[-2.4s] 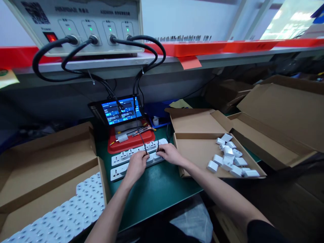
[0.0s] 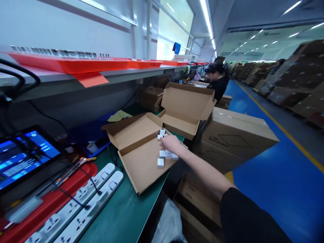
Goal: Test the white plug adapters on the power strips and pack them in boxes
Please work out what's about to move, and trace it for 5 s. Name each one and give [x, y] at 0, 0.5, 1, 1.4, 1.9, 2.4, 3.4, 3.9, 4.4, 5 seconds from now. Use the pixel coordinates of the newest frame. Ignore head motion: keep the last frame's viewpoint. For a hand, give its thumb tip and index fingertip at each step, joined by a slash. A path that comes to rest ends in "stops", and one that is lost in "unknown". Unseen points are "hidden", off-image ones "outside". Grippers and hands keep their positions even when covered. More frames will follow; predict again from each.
black test cable: [66, 192] [66, 192] [66, 192] [66, 192] [66, 192] [66, 192] [10, 234] [19, 230] [20, 227] [20, 227]
black test cable: [88, 176] [88, 176] [88, 176] [88, 176] [88, 176] [86, 175] [49, 205] [48, 209] stops
white plug adapter: [85, 210] [85, 210] [85, 210] [85, 210] [85, 210] [85, 210] hidden hidden [92, 216] outside
white plug adapter: [100, 196] [100, 196] [100, 196] [100, 196] [100, 196] [100, 196] [100, 196] [100, 196] [103, 202] outside
white plug adapter: [161, 163] [162, 161] [130, 193] outside outside outside outside stops
white plug adapter: hidden [161, 143] [134, 166] outside outside outside outside stops
right hand: [161, 146]/[162, 144] [161, 146]/[160, 140] [136, 168]/[134, 157] [78, 240]/[68, 242] outside [99, 199]/[103, 198] outside outside [107, 201]/[102, 201] outside

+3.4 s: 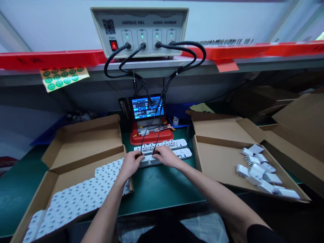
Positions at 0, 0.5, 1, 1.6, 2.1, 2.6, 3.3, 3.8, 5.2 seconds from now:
white plug adapter: hidden hidden [169, 156] [157, 162] hidden hidden hidden hidden hidden
white plug adapter: [176, 152] [176, 152] [176, 154] [163, 160] hidden hidden hidden hidden hidden
white plug adapter: hidden hidden hidden hidden hidden hidden [244, 160] [169, 155] hidden
white plug adapter: hidden hidden hidden hidden hidden hidden [267, 152] [186, 145] [176, 154]
left hand: [144, 155]/[143, 159] [143, 156]/[144, 159] [168, 160]/[171, 156] [162, 165]/[155, 151] unknown
right hand: [153, 156]/[153, 156] [154, 156]/[155, 155] [179, 156]/[176, 153] [165, 161]/[161, 154] [184, 168]/[181, 162] [262, 176]/[257, 170] [266, 155]/[264, 148] [188, 152]/[182, 147] [151, 157]/[152, 156]

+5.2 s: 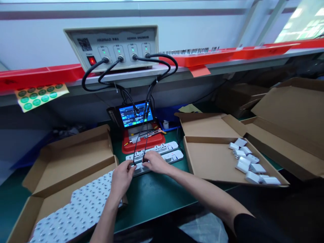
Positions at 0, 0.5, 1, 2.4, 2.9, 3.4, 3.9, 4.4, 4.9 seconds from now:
black test cable: [137, 140] [142, 136] [153, 135] [156, 139] stops
black test cable: [147, 137] [166, 134] [165, 134] [166, 138] stops
white plug adapter: [134, 167] [134, 167] [134, 167] [125, 174] hidden hidden hidden hidden hidden
white plug adapter: [143, 165] [143, 165] hidden [131, 174] hidden hidden hidden hidden hidden
white plug adapter: hidden hidden hidden hidden hidden hidden [250, 155] [200, 162] [133, 166]
white plug adapter: hidden hidden hidden hidden hidden hidden [274, 155] [216, 153] [148, 163]
left hand: [135, 165]/[134, 163] [149, 158]/[150, 161] [160, 155]/[162, 158] [129, 175]/[124, 163] unknown
right hand: [143, 164]/[144, 164] [170, 152]/[171, 154] [170, 154]/[170, 156] [133, 170]/[129, 165] [180, 164]/[176, 161] [276, 175]/[270, 173] [273, 157]/[268, 151] [220, 156]/[217, 149] [154, 166]/[148, 164]

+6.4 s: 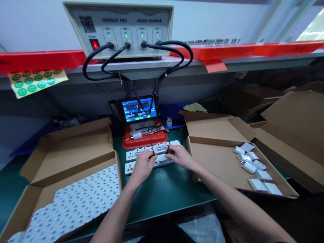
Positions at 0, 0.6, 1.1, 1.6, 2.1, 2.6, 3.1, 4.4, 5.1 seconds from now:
black test cable: [150, 135] [136, 139] [139, 138] stops
black test cable: [167, 134] [150, 138] stops
white plug adapter: [154, 159] [154, 159] [154, 159] [163, 152] [139, 165] hidden hidden hidden hidden
white plug adapter: [164, 158] [164, 158] [164, 158] [172, 151] [149, 165] hidden hidden hidden hidden
white plug adapter: hidden hidden hidden hidden hidden hidden hidden [206, 157] [169, 155]
left hand: [156, 156]/[157, 158] [136, 161]/[136, 166] [144, 161]/[143, 157] [163, 155]/[165, 149] [141, 165]/[134, 153] unknown
right hand: [167, 155]/[167, 156] [147, 161]/[147, 162] [165, 160]/[163, 154] [174, 152]/[169, 146] [155, 165]/[151, 159] [183, 173]/[179, 167] [279, 179]/[274, 179] [207, 160]/[202, 152] [173, 158]/[170, 157]

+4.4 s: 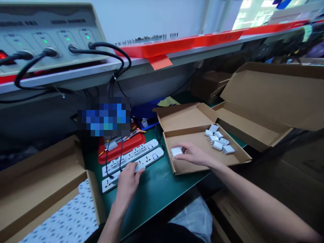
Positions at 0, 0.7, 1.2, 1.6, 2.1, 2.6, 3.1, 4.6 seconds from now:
black test cable: [107, 153] [107, 153] [108, 153] [104, 152] [127, 144] [130, 145] stops
black test cable: [122, 148] [122, 148] [122, 147] [137, 138] [142, 137] [142, 139] stops
white plug adapter: [177, 151] [147, 158] [148, 159] stops
left hand: [142, 168]/[141, 165] [139, 166]/[142, 162] [109, 178]/[108, 176] [112, 174]/[114, 175] [137, 160]/[139, 163] [135, 166]/[136, 161] [110, 184]/[113, 177] [171, 159]/[175, 150]
right hand: [176, 155]/[172, 148] [150, 160]/[147, 161] [123, 175]/[123, 171] [141, 158]/[142, 158] [147, 157]/[149, 158] [144, 156]/[148, 156] [123, 178]/[121, 176] [228, 143]/[228, 145]

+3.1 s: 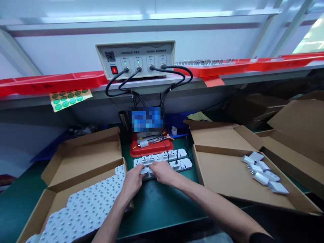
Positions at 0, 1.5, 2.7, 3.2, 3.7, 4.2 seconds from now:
white plug adapter: hidden hidden [169, 173] [140, 171] [144, 171] [145, 174]
white plug adapter: hidden hidden [199, 171] [154, 168] [155, 168] hidden
left hand: [142, 173]/[145, 169] [206, 170]/[211, 162] [170, 169]/[167, 169] [142, 173]/[142, 168] [143, 173]/[146, 169] [169, 165]/[170, 165]
right hand: [153, 173]/[152, 170] [280, 177]/[279, 179] [201, 176]/[196, 165] [159, 171]/[155, 170] [161, 168]/[159, 166] [177, 162]/[177, 162]

